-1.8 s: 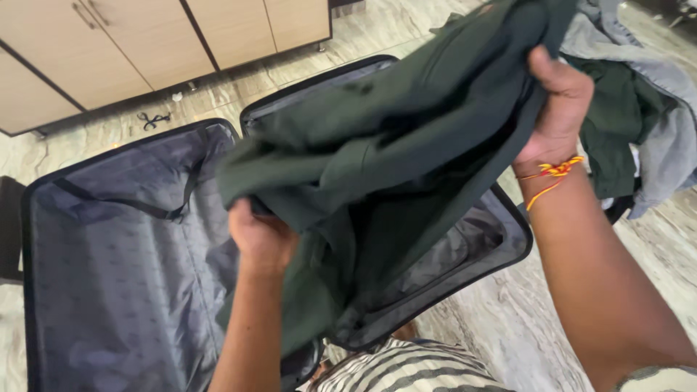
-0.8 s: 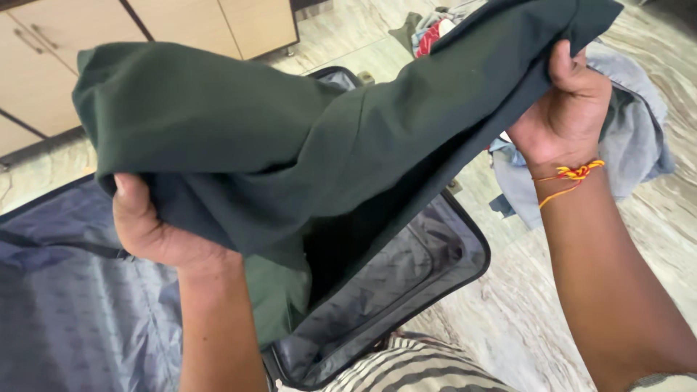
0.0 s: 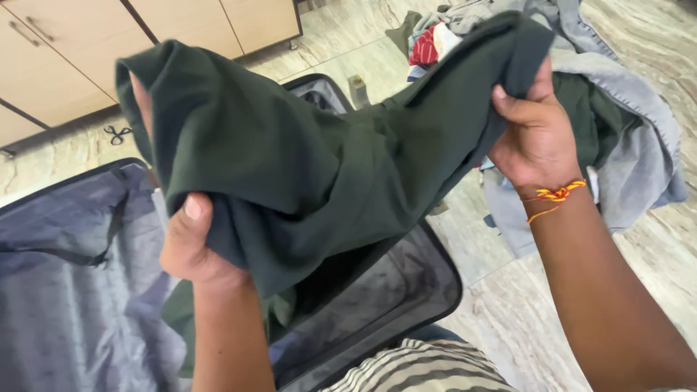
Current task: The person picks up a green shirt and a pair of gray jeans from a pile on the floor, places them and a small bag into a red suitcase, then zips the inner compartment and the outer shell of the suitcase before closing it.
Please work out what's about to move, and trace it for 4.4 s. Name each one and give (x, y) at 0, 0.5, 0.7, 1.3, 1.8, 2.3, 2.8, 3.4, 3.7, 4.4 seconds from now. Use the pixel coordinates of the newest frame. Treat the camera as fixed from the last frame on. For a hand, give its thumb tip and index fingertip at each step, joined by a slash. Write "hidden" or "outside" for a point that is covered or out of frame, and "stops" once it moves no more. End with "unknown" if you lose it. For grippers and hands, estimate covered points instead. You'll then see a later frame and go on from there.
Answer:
dark green garment: (327, 185) (377, 183) (391, 169) (409, 230) (474, 146) (562, 138) (529, 132) (553, 128) (543, 89) (587, 43)
left hand: (198, 201)/(167, 114) (444, 128)/(419, 27) (468, 137)/(479, 56) (476, 125)/(435, 143) (466, 135)/(467, 130) (573, 203)/(582, 168) outside outside outside outside
right hand: (493, 96)/(520, 34) (483, 109)/(491, 22) (485, 118)/(468, 33) (459, 134)/(436, 82) (674, 8)/outside outside outside outside (695, 86)/(681, 19) outside

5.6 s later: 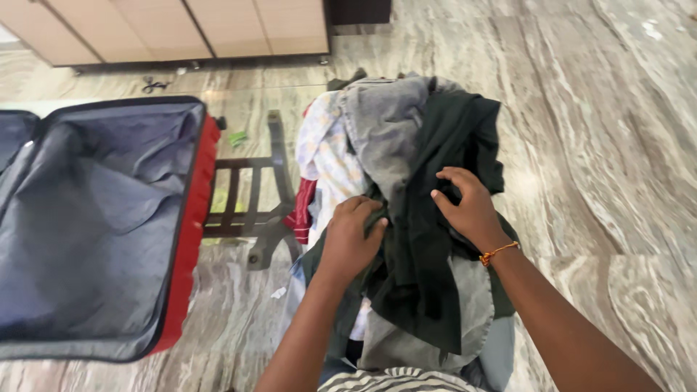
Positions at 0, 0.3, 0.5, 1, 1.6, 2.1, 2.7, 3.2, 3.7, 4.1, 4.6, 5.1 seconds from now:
left hand: (383, 222)/(379, 204) (295, 250)/(288, 237) (232, 273)/(225, 265) (71, 338)/(71, 332) outside (16, 290)/(19, 284) (3, 248)/(10, 244) outside outside outside (19, 95)/(20, 88) (33, 88)/(32, 88)
right hand: (434, 192)/(438, 174) (350, 193)/(350, 186) (283, 214)/(282, 209) (133, 267)/(137, 261) (69, 264)/(73, 258) (67, 223)/(71, 217) (49, 195)/(57, 191) (33, 182)/(43, 180) (38, 168)/(51, 167) (12, 107)/(24, 105) (55, 97)/(57, 86) (64, 94)/(64, 87)

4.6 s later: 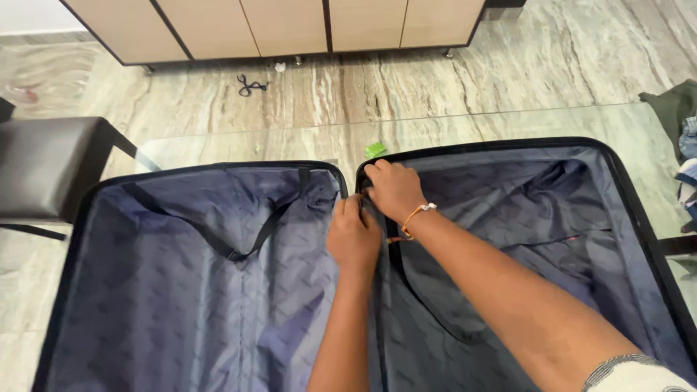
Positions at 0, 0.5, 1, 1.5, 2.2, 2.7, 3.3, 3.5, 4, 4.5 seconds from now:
gray zippered suitcase divider flap: (436, 343) (436, 343) (444, 332) (450, 334) (434, 313) (432, 308) (431, 292) (429, 290) (413, 284) (433, 301)
left hand: (363, 208)/(359, 195) (362, 189)/(358, 188) (366, 177)/(362, 166) (358, 179)/(358, 166) (358, 178)/(353, 172) (355, 184)/(355, 175) (358, 181)/(359, 174) (359, 179)/(360, 172) (452, 160)/(456, 147) (568, 153)/(563, 155)
right hand: (370, 192)/(370, 176) (372, 184)/(369, 173) (370, 175)/(374, 172) (383, 167)/(380, 174) (427, 164)/(422, 171) (496, 155)/(493, 161) (586, 147)/(585, 155) (605, 153)/(603, 163) (594, 157)/(593, 166) (607, 171)/(599, 183)

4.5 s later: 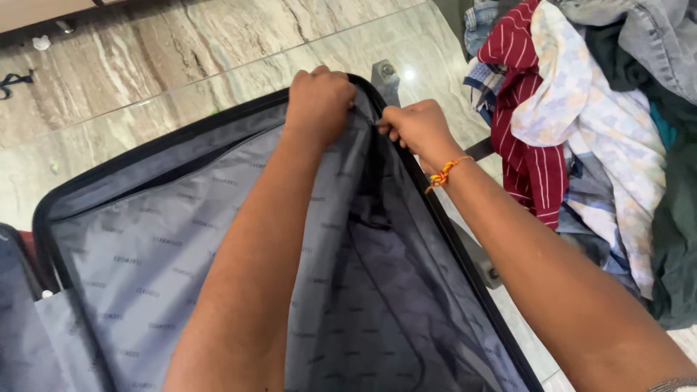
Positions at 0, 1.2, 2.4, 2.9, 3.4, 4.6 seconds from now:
gray zippered suitcase divider flap: (289, 299) (246, 293) (274, 315) (280, 323) (292, 327) (293, 354)
left hand: (346, 102)/(344, 105) (416, 220)/(434, 220) (476, 341)/(497, 332) (483, 349)/(499, 346) outside outside
right hand: (385, 115)/(383, 130) (449, 241)/(444, 254) (507, 342)/(503, 360) outside outside outside

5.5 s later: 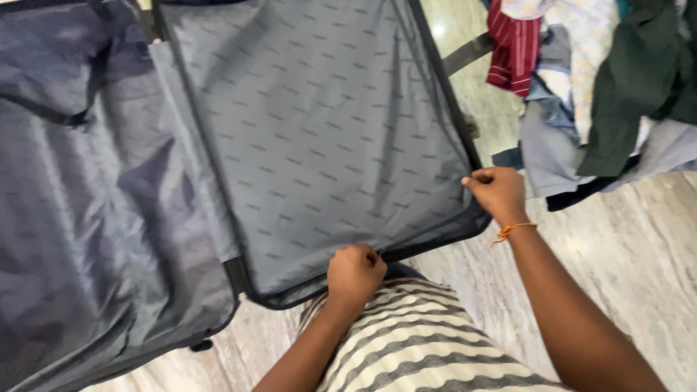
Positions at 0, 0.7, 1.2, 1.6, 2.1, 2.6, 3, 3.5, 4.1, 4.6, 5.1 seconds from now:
gray zippered suitcase divider flap: (321, 125) (333, 123) (329, 113) (315, 118) (290, 130) stops
black suitcase strap with buckle socket: (202, 345) (202, 345) (202, 345) (202, 345) (202, 345) (152, 357) outside outside outside outside outside
left hand: (379, 260)/(375, 259) (295, 291)/(292, 291) (268, 300)/(265, 301) (255, 311)/(251, 314) (198, 333)/(173, 345) (141, 363)/(116, 375) outside outside outside outside outside
right hand: (464, 181)/(474, 177) (453, 175)/(464, 171) (452, 161)/(466, 168) (446, 150)/(474, 138) (399, 133)/(409, 119) (229, 200)/(233, 190) (62, 367)/(76, 335) outside (23, 320)/(58, 321) outside outside

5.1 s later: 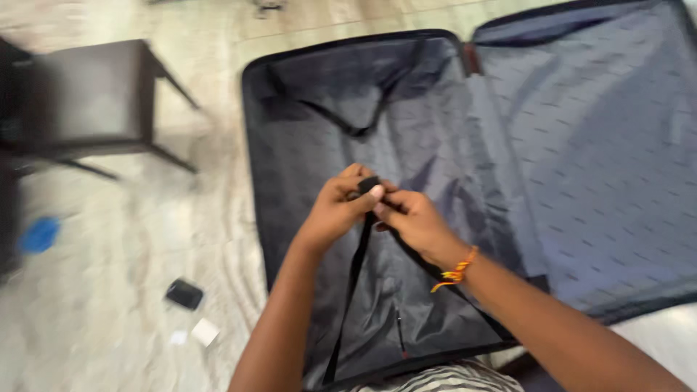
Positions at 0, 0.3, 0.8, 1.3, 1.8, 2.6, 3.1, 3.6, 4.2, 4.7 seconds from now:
black suitcase strap with buckle socket: (369, 187) (392, 148) (404, 151) (406, 167) (405, 183) (408, 190) (403, 194) (396, 196) (406, 197) (388, 185)
black suitcase strap with buckle clip: (359, 132) (359, 132) (364, 141) (368, 131) (340, 115) (362, 119) (352, 169) (355, 162) (364, 168) (377, 201)
left hand: (388, 188)/(395, 186) (366, 151)/(367, 144) (362, 137)/(362, 132) (359, 111)/(361, 122) (330, 111)/(303, 122) (356, 107)/(357, 95) (357, 171)/(354, 155) (346, 154)/(352, 153) (358, 144)/(358, 152) (374, 177)/(367, 186)
right hand: (377, 205)/(369, 209) (399, 164)/(389, 172) (415, 173)/(405, 179) (415, 185)/(405, 195) (415, 200)/(405, 208) (417, 208)/(407, 215) (413, 208)/(403, 215) (407, 210)/(398, 218) (415, 214)/(405, 219) (398, 197)/(387, 201)

